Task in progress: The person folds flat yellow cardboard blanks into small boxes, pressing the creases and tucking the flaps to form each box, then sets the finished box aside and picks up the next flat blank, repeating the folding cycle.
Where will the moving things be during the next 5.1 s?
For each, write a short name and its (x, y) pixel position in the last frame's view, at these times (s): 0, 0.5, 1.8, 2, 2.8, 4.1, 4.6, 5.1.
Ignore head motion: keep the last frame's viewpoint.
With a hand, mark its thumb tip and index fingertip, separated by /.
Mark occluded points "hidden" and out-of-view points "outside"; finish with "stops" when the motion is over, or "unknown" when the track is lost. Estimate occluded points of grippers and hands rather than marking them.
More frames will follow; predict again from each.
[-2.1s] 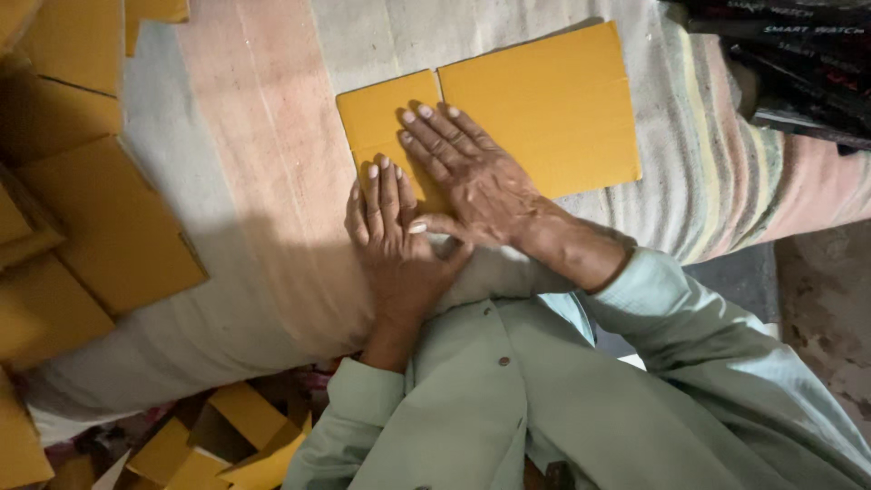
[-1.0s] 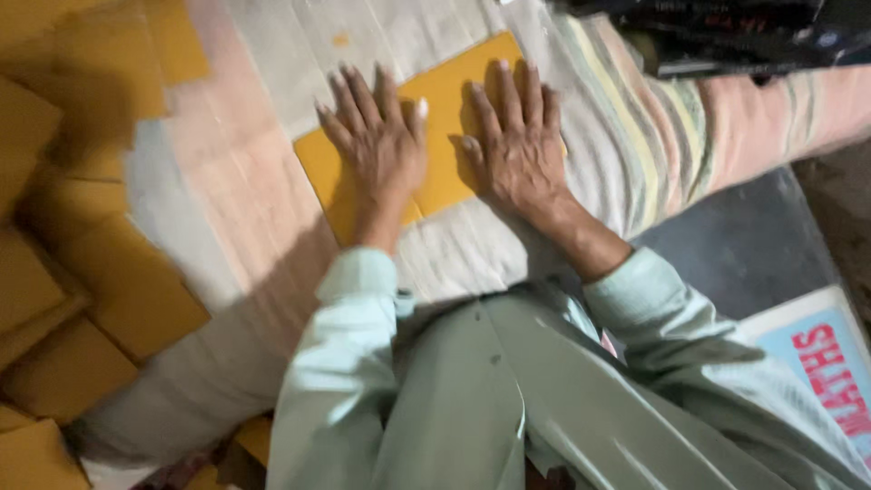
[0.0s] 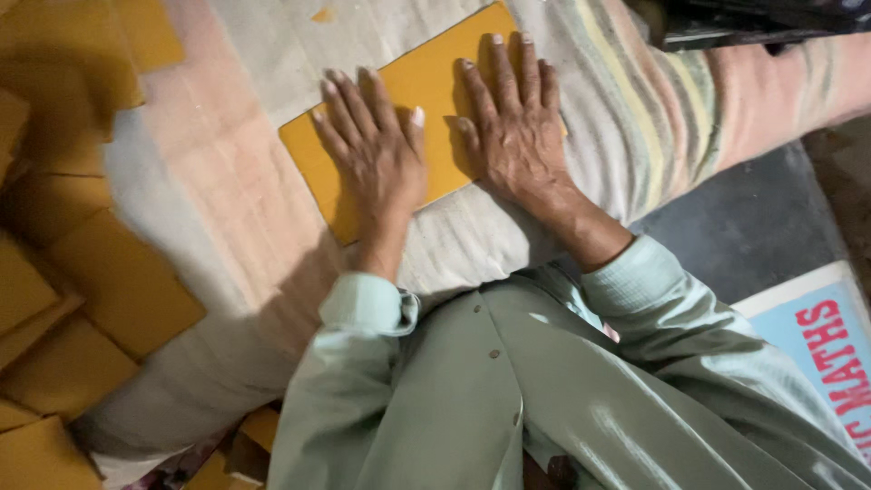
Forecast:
yellow cardboard box: (422, 122) (422, 123) (413, 104) (385, 69) (399, 120) (396, 126) (407, 126) (425, 120)
left hand: (417, 110)/(369, 71) (406, 61)/(360, 22) (269, 138)/(273, 132) (203, 151)/(235, 123) (271, 140)/(247, 58) (357, 207)/(274, 112) (361, 220)/(236, 124) (396, 221)/(289, 149)
right hand: (461, 122)/(469, 59) (462, 122)/(470, 60) (531, 32)/(526, 21) (552, 12)/(526, 30) (518, 89)/(506, 22) (422, 202)/(402, 147) (388, 206)/(381, 181) (386, 240)/(383, 205)

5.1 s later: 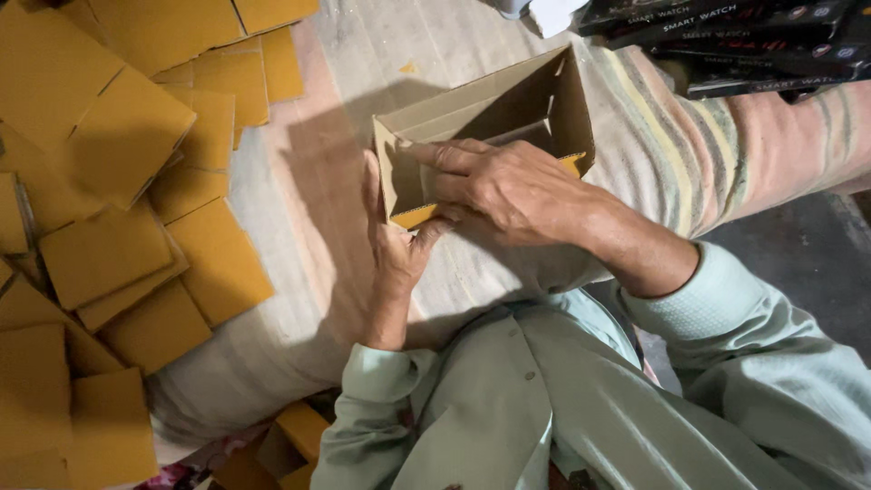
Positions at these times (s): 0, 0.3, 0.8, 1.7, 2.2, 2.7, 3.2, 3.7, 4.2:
yellow cardboard box: (483, 136) (471, 134) (470, 134) (480, 133) (483, 132) (467, 133) (466, 135) (471, 150) (476, 146)
left hand: (450, 222)/(373, 157) (439, 217)/(357, 159) (438, 215)/(370, 155) (374, 202)/(399, 148) (479, 172)/(460, 100) (427, 154)/(360, 93) (422, 171)/(396, 156) (430, 178)/(399, 128) (435, 204)/(408, 139)
right hand: (443, 225)/(443, 198) (426, 174)/(406, 154) (435, 207)/(392, 113) (546, 116)/(556, 69) (521, 218)/(524, 155) (505, 160)/(521, 102) (535, 144)/(556, 116) (514, 145)/(528, 87) (413, 189)/(419, 120)

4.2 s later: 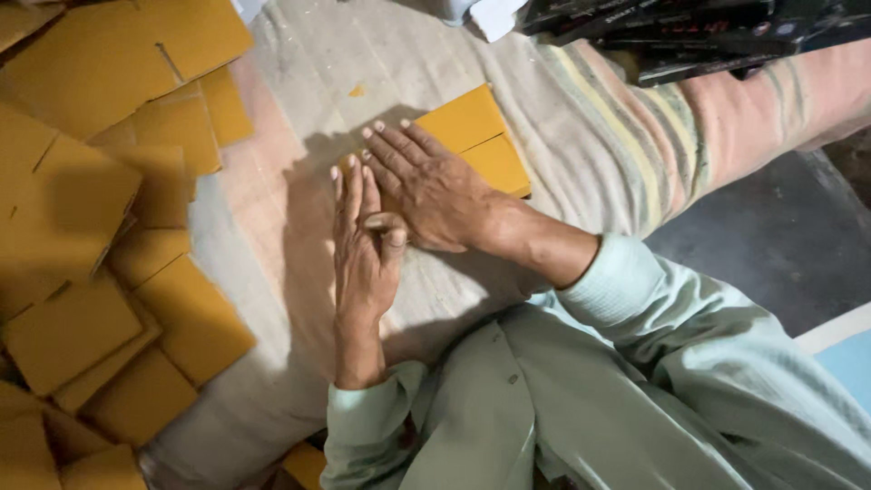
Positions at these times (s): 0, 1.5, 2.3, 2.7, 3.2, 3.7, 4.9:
left hand: (401, 231)/(365, 166) (414, 127)/(397, 134) (401, 140)/(390, 140) (388, 133)/(382, 136) (395, 136)/(385, 143) (393, 138)/(385, 146) (388, 136)/(384, 145)
right hand: (379, 215)/(374, 143) (473, 137)/(460, 87) (453, 139)/(453, 99) (401, 134)/(419, 123) (408, 128)/(432, 118) (399, 146)/(422, 129) (395, 145)/(406, 128)

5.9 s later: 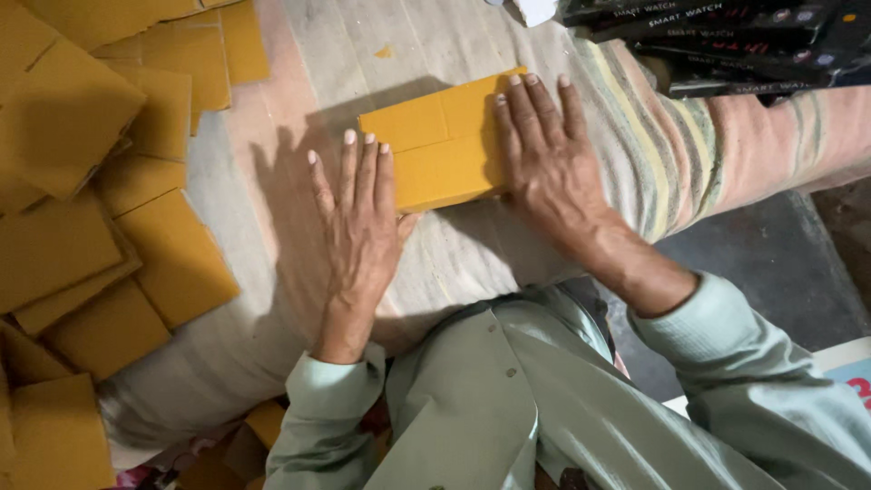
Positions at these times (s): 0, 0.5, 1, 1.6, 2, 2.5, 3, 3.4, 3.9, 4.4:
yellow cardboard box: (449, 142) (450, 142) (449, 141) (453, 140) (458, 139) (457, 146) (463, 150) (464, 154) (458, 151) (457, 149)
left hand: (421, 217)/(386, 146) (421, 215)/(374, 145) (432, 213)/(391, 139) (441, 193)/(396, 138) (424, 136)/(383, 92) (397, 103)/(382, 100) (412, 100)/(404, 109) (418, 97)/(407, 113) (430, 98)/(416, 113) (426, 105)/(423, 102)
right hand: (503, 171)/(502, 97) (517, 159)/(505, 106) (506, 164)/(491, 110) (483, 187)/(505, 106) (486, 112)/(508, 48) (494, 93)/(512, 68) (473, 97)/(486, 93) (471, 76)/(486, 78) (449, 89)/(476, 95) (443, 105)/(463, 100)

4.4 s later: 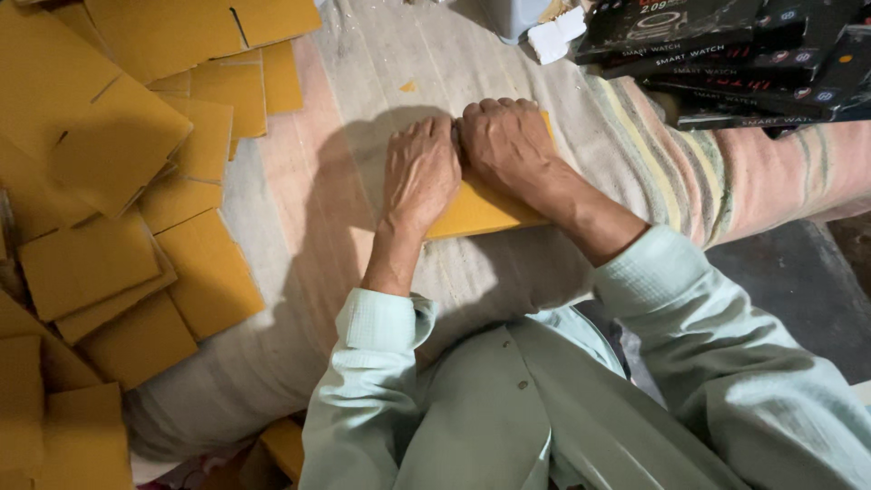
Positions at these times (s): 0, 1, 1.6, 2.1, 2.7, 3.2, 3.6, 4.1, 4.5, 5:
yellow cardboard box: (476, 177) (471, 180) (474, 179) (475, 177) (474, 175) (473, 172) (450, 124) (452, 150) (455, 153) (454, 140)
left hand: (448, 137)/(445, 134) (427, 136)/(418, 143) (448, 168)/(437, 131) (464, 248)/(464, 166) (482, 231)/(447, 173) (406, 174)/(409, 164) (427, 202)/(347, 141) (416, 212)/(386, 179) (431, 197)/(402, 182) (426, 203)/(402, 204)
right hand: (464, 137)/(483, 132) (489, 133)/(497, 119) (476, 158)/(480, 114) (487, 213)/(479, 150) (502, 232)/(520, 149) (535, 155)/(543, 142) (508, 185)/(536, 89) (537, 230)/(546, 181) (504, 151)/(501, 121) (495, 178)/(486, 76)

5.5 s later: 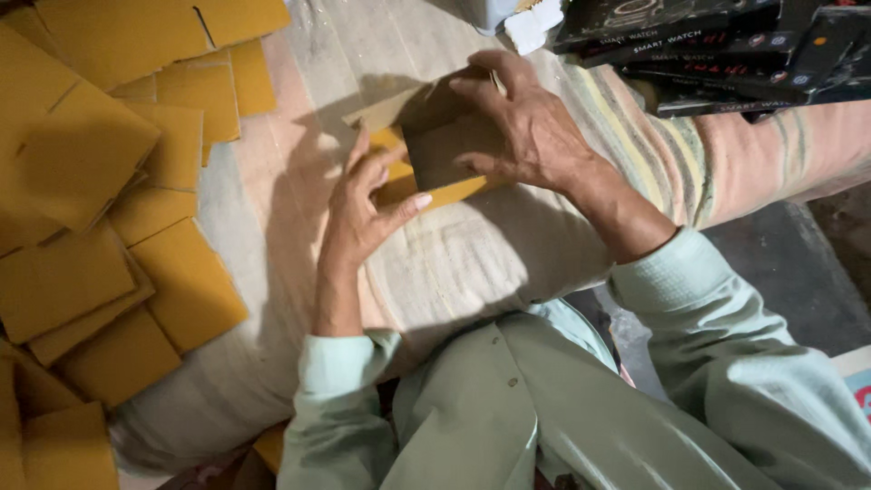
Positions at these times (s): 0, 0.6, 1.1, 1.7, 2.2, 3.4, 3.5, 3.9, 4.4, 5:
yellow cardboard box: (433, 147) (437, 140) (457, 191) (457, 197) (464, 195) (458, 201) stops
left hand: (426, 197)/(398, 153) (419, 165)/(335, 112) (442, 216)/(376, 178) (436, 247)/(367, 200) (356, 252)/(346, 204) (418, 155)/(409, 166) (416, 154)/(407, 165) (417, 164)/(409, 168) (409, 214)/(384, 178) (404, 211)/(370, 176)
right hand: (469, 161)/(462, 80) (479, 142)/(517, 76) (508, 160)/(523, 129) (443, 226)/(450, 156) (373, 245)/(373, 185) (452, 158)/(465, 153) (455, 156)/(470, 148) (467, 164)/(479, 143) (487, 189)/(495, 137) (498, 178)/(518, 121)

